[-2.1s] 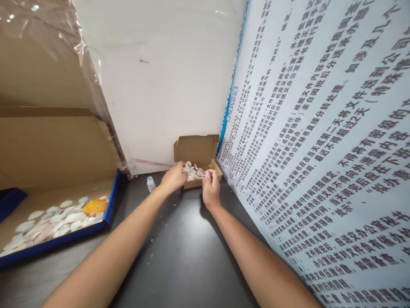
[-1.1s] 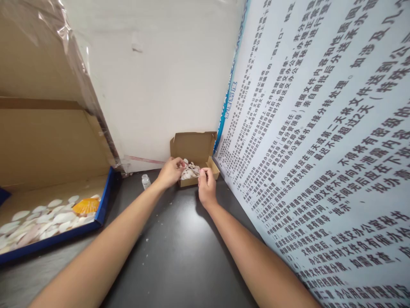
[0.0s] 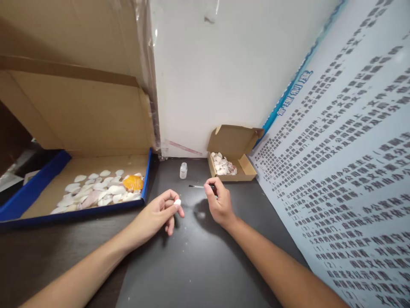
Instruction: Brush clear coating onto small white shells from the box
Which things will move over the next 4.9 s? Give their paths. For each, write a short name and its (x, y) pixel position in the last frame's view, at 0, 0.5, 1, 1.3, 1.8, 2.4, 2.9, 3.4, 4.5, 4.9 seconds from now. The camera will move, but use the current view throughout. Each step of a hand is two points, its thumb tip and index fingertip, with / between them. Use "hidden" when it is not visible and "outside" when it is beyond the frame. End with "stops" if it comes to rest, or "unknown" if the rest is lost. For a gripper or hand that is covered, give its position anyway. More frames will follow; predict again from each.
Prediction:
small white shell: (177, 202) (162, 198) hidden hidden hidden hidden hidden hidden hidden hidden
brush with black cap handle: (204, 187) (195, 158) (196, 156) (193, 155) (193, 157) (202, 158) (204, 156) (206, 160) (203, 158) (202, 160)
small clear glass bottle: (183, 171) (183, 171) (183, 171) (182, 170) (184, 172) (189, 174) stops
left hand: (184, 201)/(178, 204) (167, 197)/(164, 204) (175, 174)/(177, 169) (185, 175)/(185, 170) (189, 173)/(186, 176) (191, 178)/(188, 178) (193, 178)/(190, 176) stops
right hand: (205, 186)/(205, 189) (188, 159)/(190, 162) (192, 158)/(191, 161) (188, 157)/(188, 160) (189, 159)/(189, 161) (195, 161)/(200, 166) (196, 157)/(202, 162) (197, 159)/(204, 167) (196, 150)/(204, 160) (196, 151)/(205, 161)

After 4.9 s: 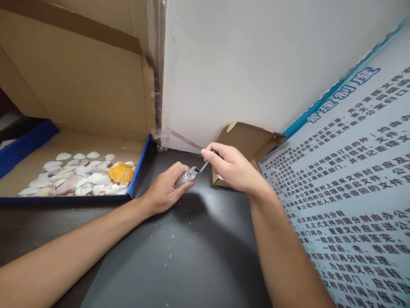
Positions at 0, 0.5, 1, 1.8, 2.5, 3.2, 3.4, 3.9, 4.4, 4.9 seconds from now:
brush with black cap handle: (206, 163) (204, 161) (199, 159) (204, 156) (202, 155) (193, 161) (194, 158) stops
left hand: (192, 181)/(189, 179) (192, 181)/(188, 180) (192, 182)/(186, 181) (190, 180)/(184, 181) (190, 179)/(184, 179) (189, 178)/(181, 180) (190, 177)/(181, 180) (191, 177)/(181, 180) (191, 177)/(180, 180) (192, 181)/(184, 184)
right hand: (201, 150)/(210, 164) (199, 148)/(205, 163) (195, 149)/(200, 163) (199, 147)/(205, 160) (197, 148)/(203, 159) (192, 156)/(198, 167) (190, 156)/(196, 166) (190, 156)/(195, 165) (190, 156)/(194, 165) (197, 153)/(201, 162)

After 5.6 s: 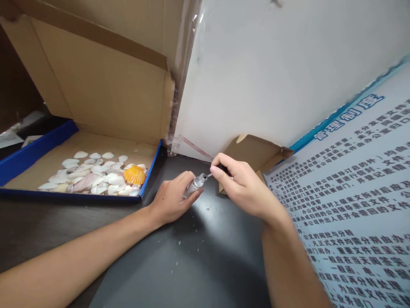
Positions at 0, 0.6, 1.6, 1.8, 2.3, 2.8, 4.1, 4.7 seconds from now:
brush with black cap handle: (217, 171) (215, 172) (227, 174) (226, 183) (227, 192) (210, 204) (202, 218) (200, 222)
small clear glass bottle: (196, 184) (198, 187) (194, 168) stops
left hand: (202, 188)/(192, 190) (202, 189)/(194, 189) (196, 173)/(193, 172) (197, 170)/(193, 168) (185, 183)/(188, 178) (186, 215)/(178, 209) (185, 217)/(175, 218) (188, 222)/(175, 221)
right hand: (211, 167)/(218, 178) (208, 168)/(214, 181) (233, 164)/(233, 176) (227, 182)/(229, 185) (235, 191)/(229, 197) (217, 199)/(212, 211) (203, 223)/(200, 222) (201, 222)/(198, 224)

